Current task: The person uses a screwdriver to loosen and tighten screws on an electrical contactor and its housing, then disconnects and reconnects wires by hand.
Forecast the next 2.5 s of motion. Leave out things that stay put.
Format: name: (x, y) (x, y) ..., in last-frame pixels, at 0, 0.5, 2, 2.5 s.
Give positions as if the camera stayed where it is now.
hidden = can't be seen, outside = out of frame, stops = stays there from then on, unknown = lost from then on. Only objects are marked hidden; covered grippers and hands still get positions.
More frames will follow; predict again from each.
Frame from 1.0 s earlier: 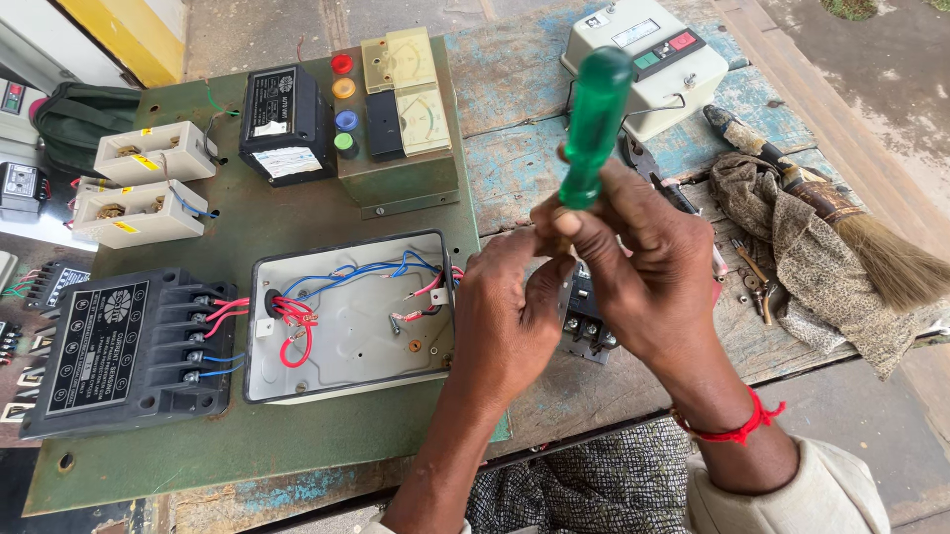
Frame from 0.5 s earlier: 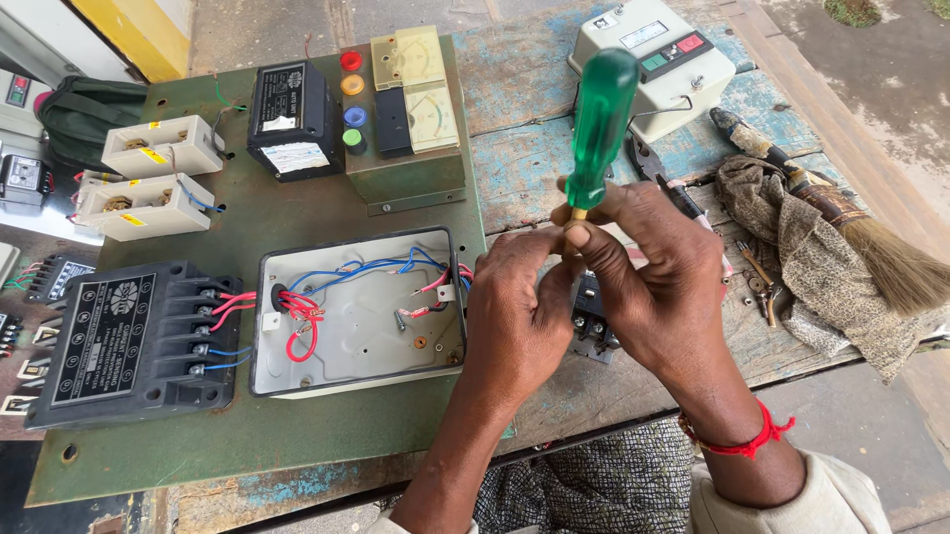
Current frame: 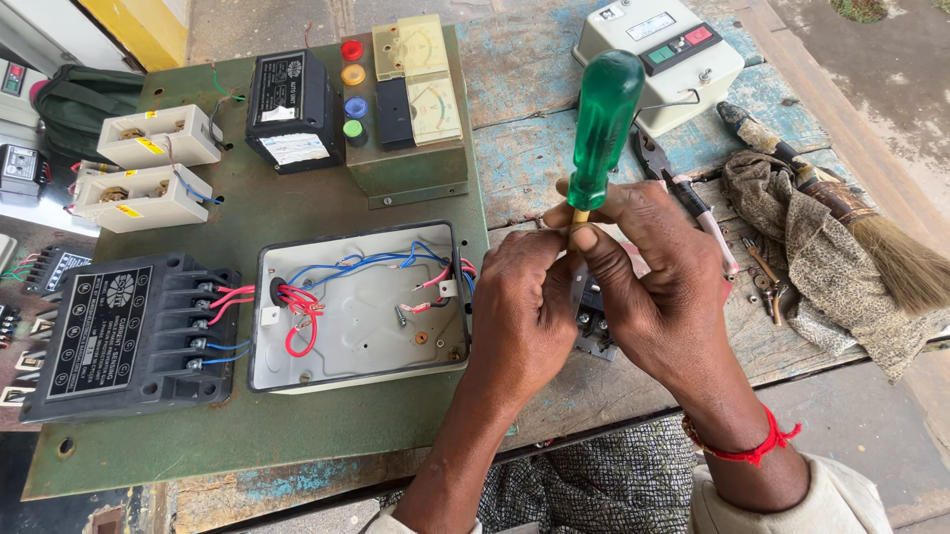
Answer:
green-handled screwdriver: (588, 188) (617, 180) (602, 182) (590, 194)

